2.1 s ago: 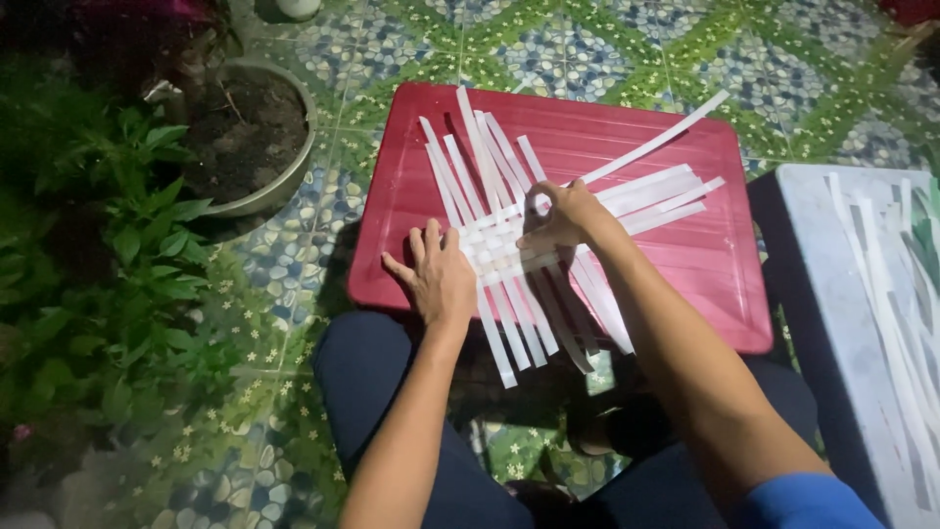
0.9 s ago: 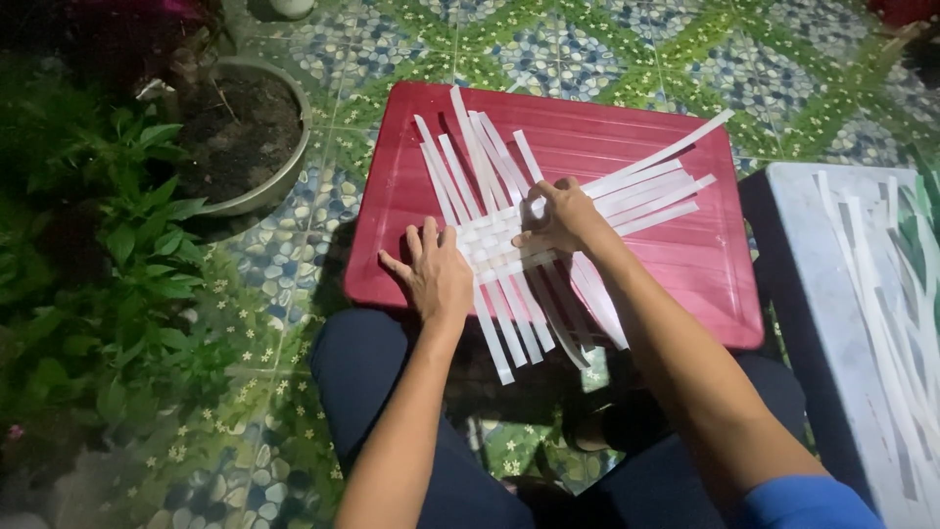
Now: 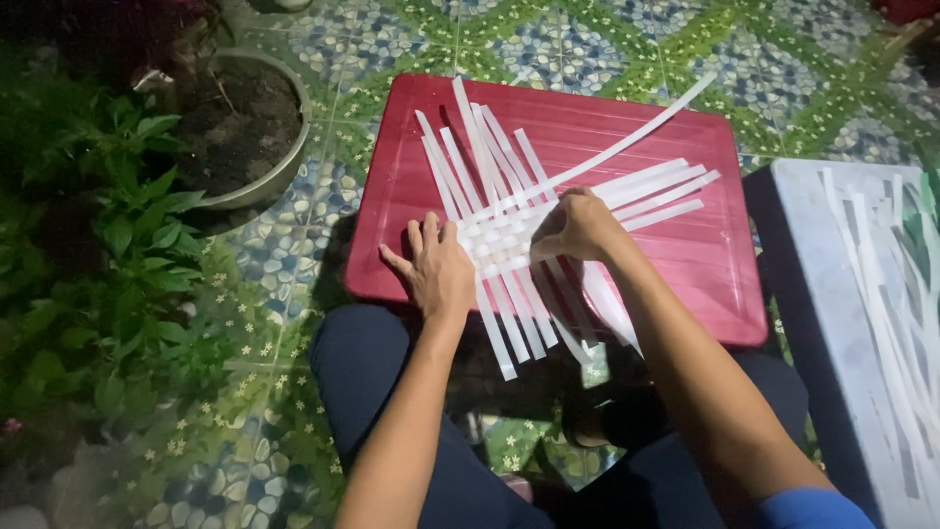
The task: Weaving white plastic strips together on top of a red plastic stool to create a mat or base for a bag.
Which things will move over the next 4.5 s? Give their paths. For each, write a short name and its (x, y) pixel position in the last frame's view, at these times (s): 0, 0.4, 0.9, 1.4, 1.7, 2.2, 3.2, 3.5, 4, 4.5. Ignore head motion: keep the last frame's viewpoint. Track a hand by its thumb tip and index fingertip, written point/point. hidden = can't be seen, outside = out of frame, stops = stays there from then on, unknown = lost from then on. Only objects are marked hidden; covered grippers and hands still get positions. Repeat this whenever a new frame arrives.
woven white strip mat: (499, 240) (499, 240) (503, 234) (516, 235) stops
left hand: (450, 245)/(452, 234) (446, 243)/(450, 228) (517, 200)/(517, 159) (536, 223)/(519, 189) (536, 223)/(528, 186) (538, 221)/(529, 191) (533, 223)/(537, 194) stops
right hand: (539, 249)/(544, 227) (537, 251)/(542, 235) (557, 235)/(561, 203) (584, 246)/(579, 231) (576, 237)/(571, 223) (570, 247)/(569, 225) (578, 251)/(571, 240) (574, 254)/(569, 241) (576, 249)/(582, 226) (560, 235)/(569, 226)

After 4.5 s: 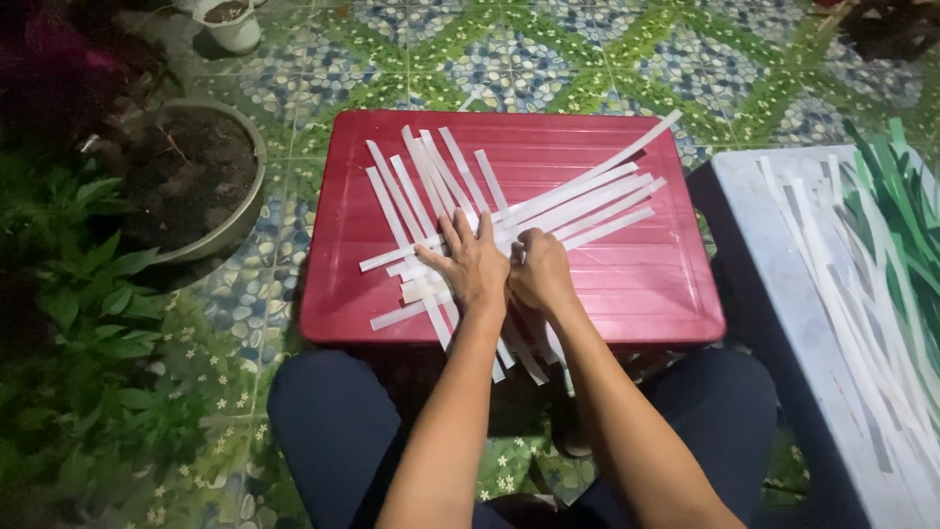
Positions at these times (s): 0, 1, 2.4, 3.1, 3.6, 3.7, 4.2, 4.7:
long white plastic strip: (524, 262) (533, 276) (533, 276) (537, 284) (540, 293) (541, 304) stops
white plastic strip: hidden (887, 370) (814, 266) (615, 216) (633, 223) (631, 227) (623, 233) (622, 211)
left hand: (483, 243)/(487, 215) (485, 246)/(492, 214) (490, 265)/(488, 212) (483, 251)/(479, 218) (490, 256)/(493, 221) (496, 259)/(502, 227) stops
right hand: (511, 253)/(520, 242) (850, 347)/(869, 343) (813, 267)/(813, 257) (634, 226)/(633, 215) (658, 227)/(652, 221) (656, 233)/(648, 228) (616, 230)/(616, 214) (566, 203)/(557, 189)

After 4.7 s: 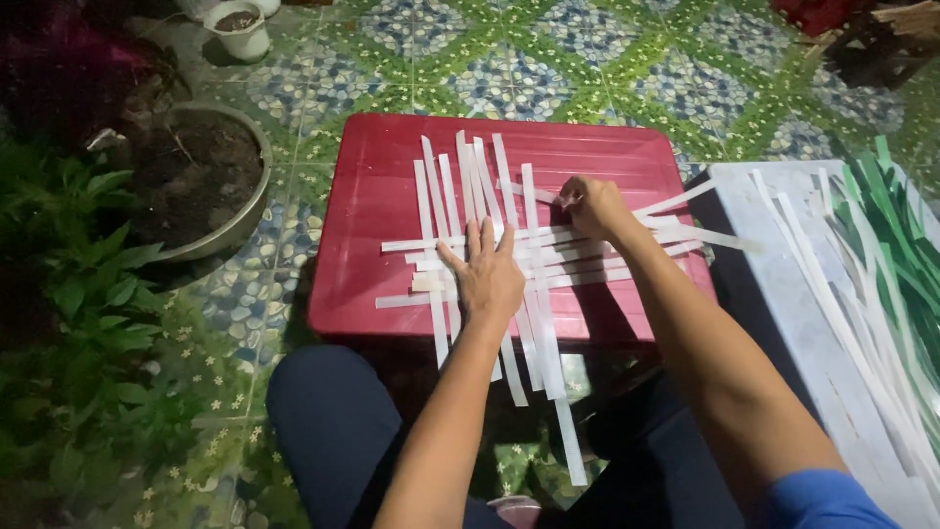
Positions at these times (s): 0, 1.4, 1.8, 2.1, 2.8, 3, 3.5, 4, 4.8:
long white plastic strip: (545, 306) (545, 306) (545, 306) (545, 306) (545, 306) (545, 306) (551, 301) (550, 300) (566, 299)
white plastic strip: (624, 216) (613, 205) (612, 204) (613, 204) (622, 212) (620, 206) (629, 207) (635, 193) (616, 214)
left hand: (505, 259)/(510, 229) (505, 254)/(491, 223) (505, 255)/(492, 223) (505, 254)/(491, 223) (505, 255)/(490, 223) (506, 255)/(490, 225) (505, 254)/(488, 224) (503, 252)/(487, 223) (507, 253)/(495, 224)
right hand: (570, 207)/(561, 194) (562, 204)/(549, 194) (561, 206)/(544, 198) (558, 205)/(545, 199) (554, 207)/(545, 198) (550, 209)/(541, 197) (537, 205)/(537, 198) (544, 201)/(541, 196) (527, 207)/(527, 202)

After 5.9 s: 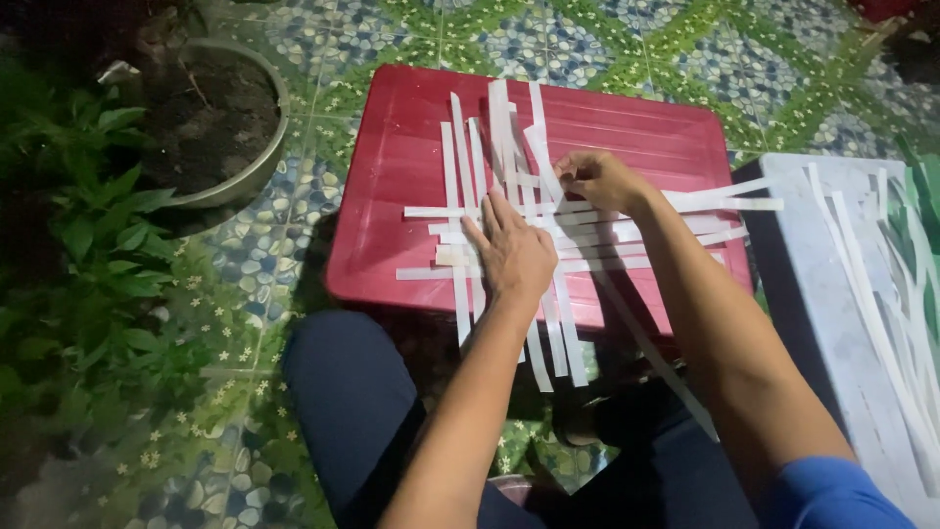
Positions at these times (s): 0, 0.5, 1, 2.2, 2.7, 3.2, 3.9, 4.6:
long white plastic strip: (604, 279) (634, 285) hidden hidden hidden hidden hidden hidden
white plastic strip: (648, 197) (642, 202) (627, 203) (604, 183) (608, 183) (601, 178) (587, 178) (578, 179)
left hand: (532, 232)/(502, 197) (534, 233)/(500, 198) (516, 242)/(508, 225) (505, 250)/(506, 244) (506, 251)/(508, 248) (505, 228)/(498, 200) (497, 238)/(483, 212) (504, 237)/(486, 215)
right hand: (561, 183)/(551, 173) (552, 192)/(550, 163) (493, 180)/(491, 174) (491, 171)/(488, 166) (494, 163)/(493, 155) (494, 190)/(494, 158) (488, 196)/(478, 154) (488, 182)/(477, 171)

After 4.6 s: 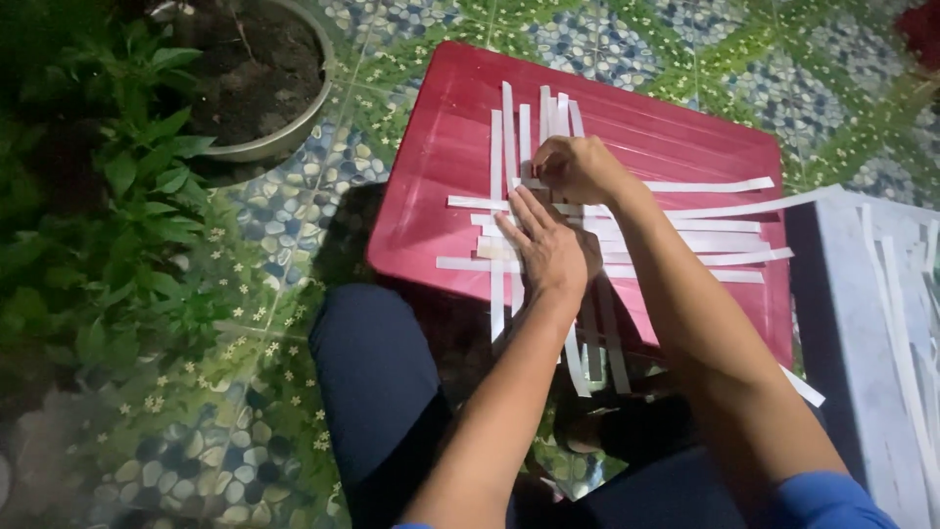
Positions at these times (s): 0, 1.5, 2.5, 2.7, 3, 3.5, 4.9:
left hand: (551, 235)/(534, 210) (565, 256)/(535, 208) (560, 249)/(536, 205) (568, 246)/(538, 204) (570, 234)/(538, 203) (495, 231)/(526, 187) (561, 246)/(534, 212)
right hand: (542, 177)/(532, 164) (497, 171)/(489, 150) (517, 186)/(524, 186) (516, 184)/(522, 180) (500, 180)/(501, 170) (539, 155)/(538, 137) (499, 178)/(522, 173)

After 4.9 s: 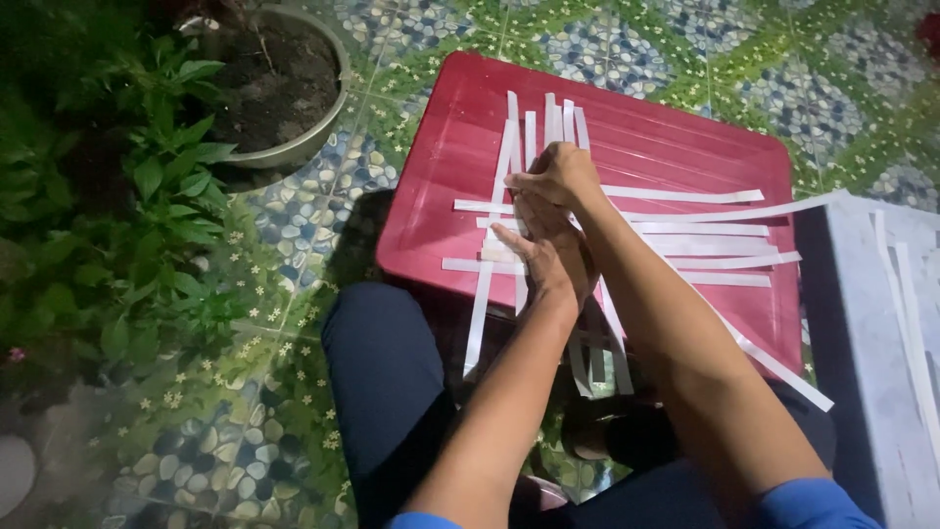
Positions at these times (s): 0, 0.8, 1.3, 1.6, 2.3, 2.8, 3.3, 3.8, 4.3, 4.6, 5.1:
long white plastic strip: (673, 269) (673, 269) (673, 269) (673, 269) (673, 269) (673, 269) (673, 269) (668, 262) (663, 279) (652, 281) (640, 281)
left hand: (568, 248)/(542, 214) (545, 224)/(542, 229) (538, 230)/(532, 233) (504, 262)/(497, 262) (547, 231)/(536, 230) (556, 240)/(535, 199) (576, 234)/(537, 192) stops
right hand: (508, 182)/(530, 177) (500, 217)/(485, 183) (486, 276)/(492, 168) (497, 280)/(493, 162) (509, 267)/(509, 170) (576, 180)/(560, 156) (623, 182)/(614, 179) (656, 252)/(653, 236) (665, 295)/(661, 286) (637, 306)/(630, 289) (648, 339)/(644, 324)

